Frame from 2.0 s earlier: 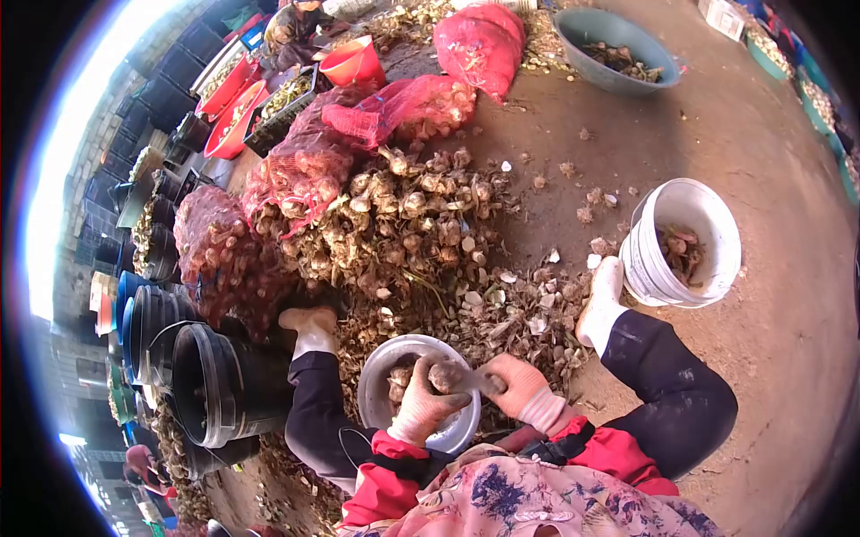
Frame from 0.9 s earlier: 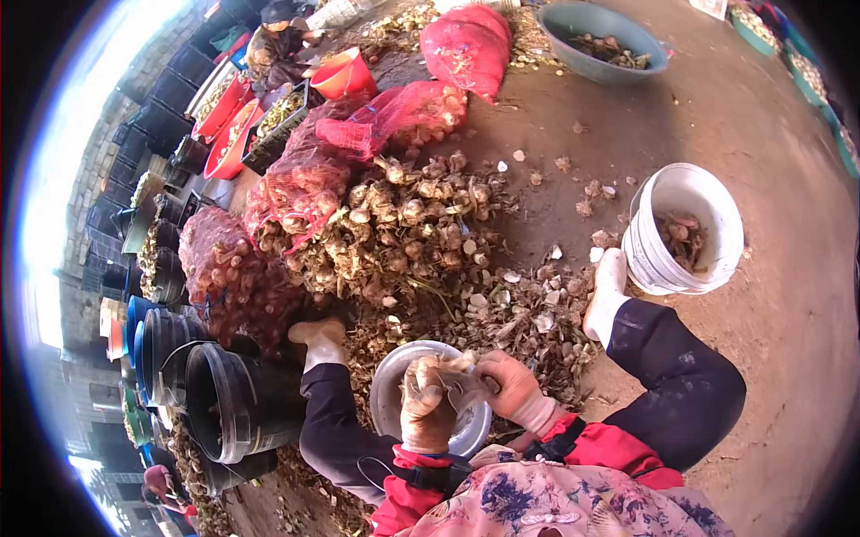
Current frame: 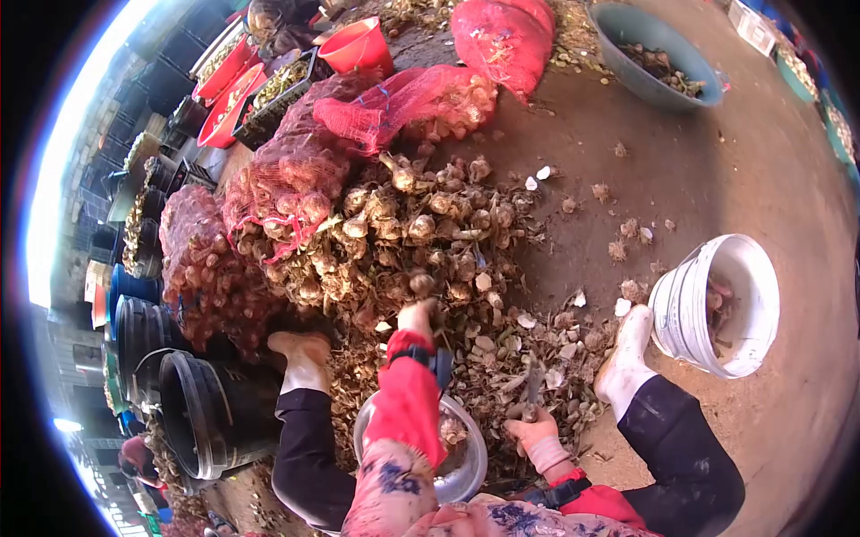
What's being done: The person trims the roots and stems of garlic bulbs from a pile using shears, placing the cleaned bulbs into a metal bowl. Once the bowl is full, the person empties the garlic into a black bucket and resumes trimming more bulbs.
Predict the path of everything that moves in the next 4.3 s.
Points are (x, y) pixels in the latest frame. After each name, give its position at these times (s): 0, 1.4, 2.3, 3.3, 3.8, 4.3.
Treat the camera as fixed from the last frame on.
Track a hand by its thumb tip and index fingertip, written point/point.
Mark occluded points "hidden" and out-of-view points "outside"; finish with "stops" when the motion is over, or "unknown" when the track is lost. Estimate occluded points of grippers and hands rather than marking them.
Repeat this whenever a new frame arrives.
wide-bladed trimming knife: (533, 392) (497, 438) (618, 378) (553, 400) (478, 477) (524, 450)
garlic bulb: (422, 286) (429, 465) (439, 475) hidden hidden hidden
garlic bulb: hidden hidden hidden (493, 433) (474, 472) (422, 471)
left hand: (435, 301)/(434, 299) (454, 486)/(421, 444) (443, 496)/(430, 452) (507, 453)/(495, 410) (497, 493)/(476, 457) (446, 485)/(430, 462)
right hand: (505, 424)/(509, 415) (506, 461)/(511, 449) (569, 404)/(571, 392) (509, 441)/(501, 421) (504, 481)/(500, 467) (516, 461)/(516, 446)

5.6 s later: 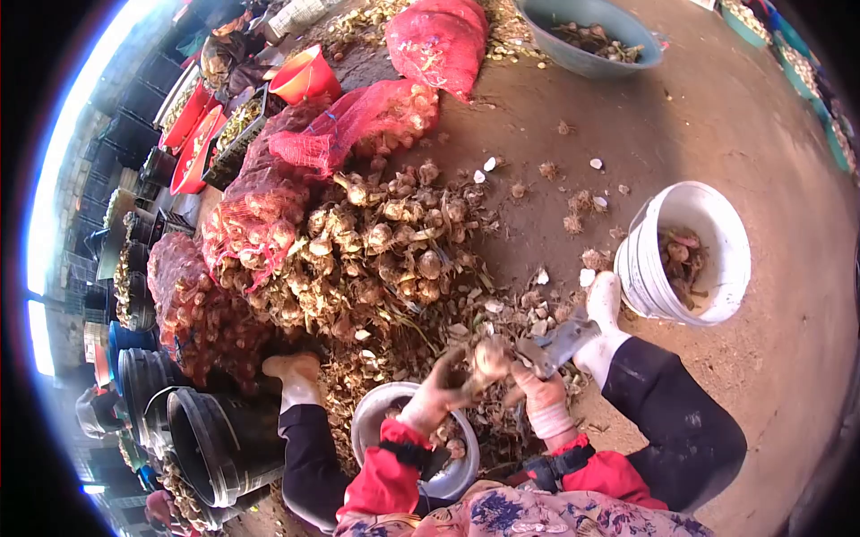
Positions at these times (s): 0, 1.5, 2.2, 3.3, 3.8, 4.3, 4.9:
wide-bladed trimming knife: (560, 349) (458, 442) (521, 364) (518, 383) (461, 454) (528, 385) (533, 373)
garlic bulb: (490, 357) (409, 454) hidden hidden hidden hidden hidden
garlic bulb: (429, 264) (429, 264) (426, 264) (460, 441) (453, 462) (395, 466) (403, 452)
left hand: (476, 394)/(465, 352) (421, 466)/(410, 424) (436, 301)/(425, 286) (481, 465)/(464, 405) (477, 465)/(450, 434) (429, 472)/(390, 434) (427, 454)/(421, 436)
right hand: (512, 368)/(512, 353) (465, 446)/(465, 435) (493, 396)/(498, 388) (493, 418)/(490, 407) (491, 454)/(488, 441) (511, 396)/(513, 391) (515, 402)/(516, 396)

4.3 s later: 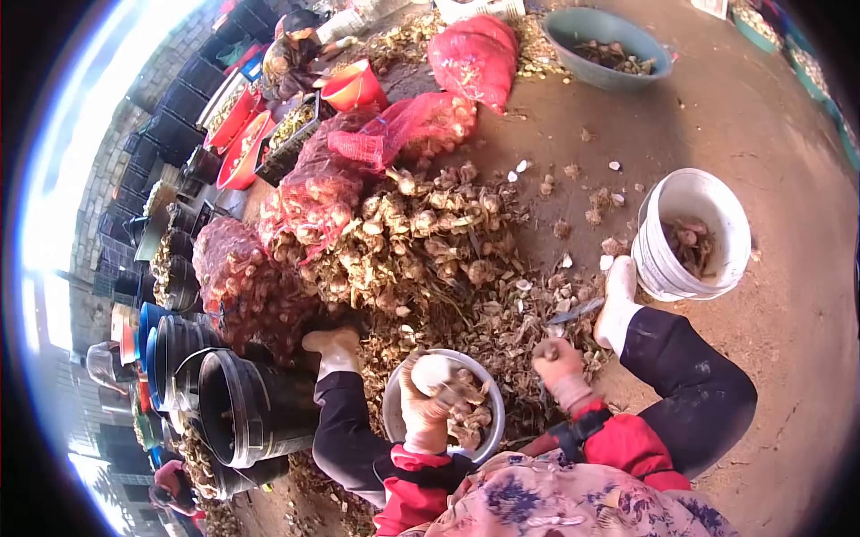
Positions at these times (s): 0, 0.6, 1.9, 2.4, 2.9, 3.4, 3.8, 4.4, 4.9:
wide-bladed trimming knife: (551, 345) (556, 343) (484, 401) (553, 339) (521, 383) (559, 324) (566, 318) (484, 372) (521, 346)
garlic bulb: (480, 273) (480, 273) (478, 374) (444, 391) (444, 378) hidden hidden hidden hidden
garlic bulb: hidden hidden hidden hidden hidden (482, 263) (491, 252) (479, 359) hidden
left hand: (460, 391)/(428, 359) (458, 390)/(453, 377) (493, 396)/(477, 355) (470, 416)/(437, 369) (432, 393)/(444, 357) (485, 258)/(480, 259) (499, 260)/(488, 252) (486, 367)/(471, 349) (625, 232)/(599, 190)
right hand: (535, 355)/(538, 351) (539, 370)/(541, 365) (508, 400)/(504, 385) (547, 350)/(547, 346) (520, 392)/(517, 386) (528, 349)/(533, 343) (530, 342)/(533, 338) (499, 382)/(501, 373) (544, 356)/(546, 350)

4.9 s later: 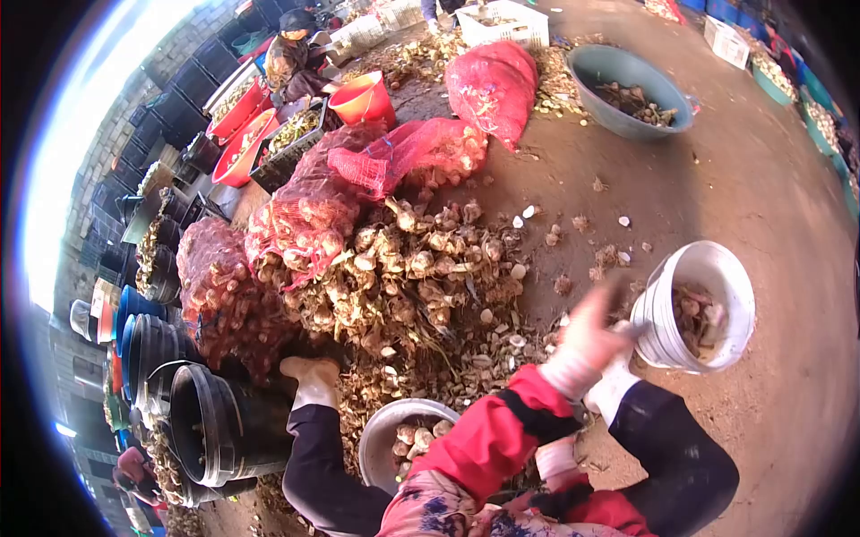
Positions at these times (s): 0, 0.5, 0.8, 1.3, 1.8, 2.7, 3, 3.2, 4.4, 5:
wide-bladed trimming knife: (512, 414) (547, 390) (519, 414) (470, 457) (503, 437) (532, 396) (536, 389) (562, 376) (549, 416) (473, 428)
garlic bulb: hidden (443, 297) (461, 377) (468, 442) (415, 445) hidden hidden hidden hidden hidden
garlic bulb: hidden hidden hidden hidden hidden (448, 300) (442, 322) (495, 380) (453, 494) (426, 441)
left hand: (643, 326)/(623, 273) (450, 308)/(436, 294) (470, 396)/(456, 358) (493, 465)/(463, 429) (432, 459)/(417, 435) (459, 310)/(443, 296) (424, 345)/(422, 338) (452, 409)/(447, 388) (482, 515)/(443, 460) (394, 450)/(421, 431)
right hand: (535, 428)/(537, 421) (512, 413)/(516, 408) (504, 426)/(508, 413) (491, 458)/(488, 445) (495, 445)/(500, 437) (505, 423)/(509, 415) (505, 411)/(509, 401) (523, 391)/(519, 379) (553, 412)/(553, 412) (480, 446)/(481, 432)

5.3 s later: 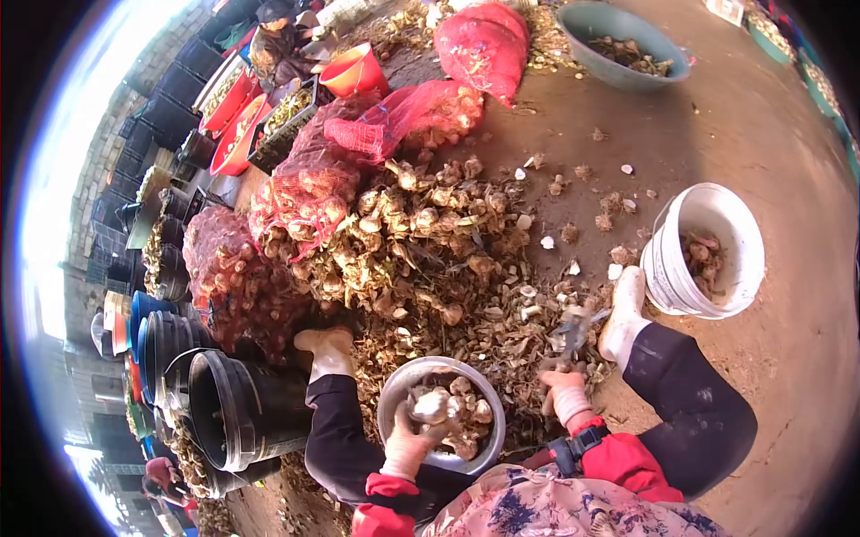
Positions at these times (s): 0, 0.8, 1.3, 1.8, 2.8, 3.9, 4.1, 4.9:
wide-bladed trimming knife: (571, 340) (520, 368) (483, 411) (532, 368) (548, 346) (629, 345) (614, 339) (567, 336)
garlic bulb: (450, 313) (475, 342) (489, 394) (446, 404) hidden hidden hidden hidden
garlic bulb: hidden hidden hidden hidden (441, 292) (541, 268) hidden hidden
left hand: (440, 423)/(415, 401) (492, 362)/(466, 327) (508, 414)/(487, 378) (472, 413)/(440, 387) (453, 293)/(445, 288) (552, 272)/(551, 263) (684, 209)/(674, 191) (503, 256)/(493, 251)
right hand: (541, 373)/(545, 368) (513, 375)/(516, 367) (509, 410)/(506, 398) (526, 373)/(532, 371) (524, 373)/(528, 365) (572, 367)/(576, 359) (564, 364)/(570, 360) (533, 361)/(537, 356)

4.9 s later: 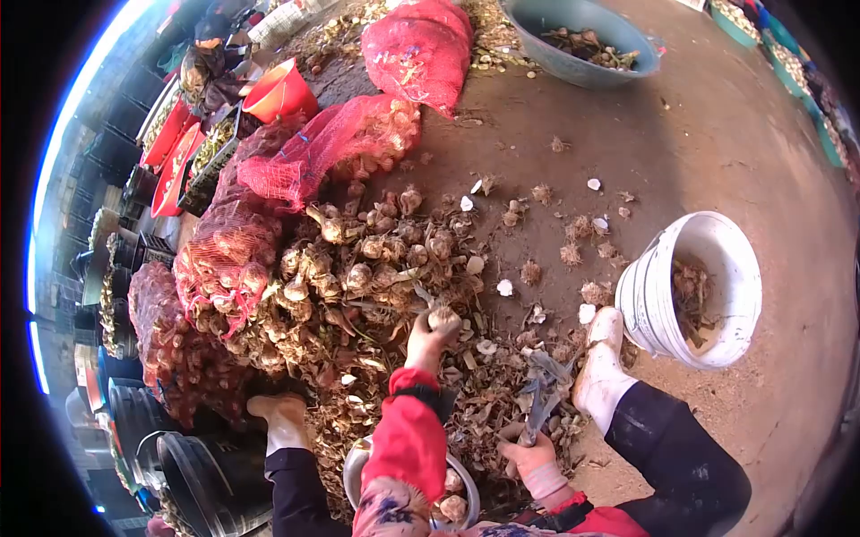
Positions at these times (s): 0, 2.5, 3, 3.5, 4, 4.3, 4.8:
wide-bladed trimming knife: (536, 413) (519, 416) (456, 483) (521, 458) (461, 515) (467, 471) (513, 419)
garlic bulb with long stem: hidden (354, 355) (431, 467) (468, 532) (362, 508) (408, 509) hidden
left hand: (452, 319)/(441, 309) (372, 358)/(368, 350) (434, 469)/(441, 463) outside/(451, 508) (361, 517)/(366, 499) (403, 520)/(413, 500) (371, 449)/(352, 423)
right hand: (499, 446)/(503, 438) (488, 450)/(494, 441) (477, 484)/(479, 471) (525, 460)/(523, 457) (474, 515)/(476, 506) (472, 479)/(474, 467) (495, 451)/(497, 443)

